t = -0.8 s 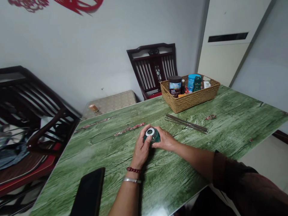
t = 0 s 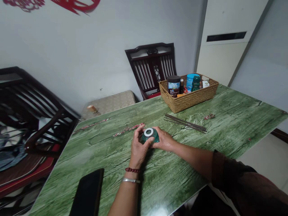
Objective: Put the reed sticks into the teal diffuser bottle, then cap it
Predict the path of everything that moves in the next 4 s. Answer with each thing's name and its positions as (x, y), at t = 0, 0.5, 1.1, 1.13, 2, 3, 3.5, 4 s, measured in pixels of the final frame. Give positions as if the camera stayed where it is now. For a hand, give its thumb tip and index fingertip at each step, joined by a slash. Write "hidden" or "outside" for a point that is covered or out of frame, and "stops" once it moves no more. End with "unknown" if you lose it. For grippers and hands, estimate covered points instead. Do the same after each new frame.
left hand: (153, 137)/(145, 125) (143, 135)/(145, 125) (141, 136)/(139, 124) (141, 136)/(140, 124) (147, 137)/(142, 125) (151, 137)/(143, 125) (150, 137)/(146, 126) unknown

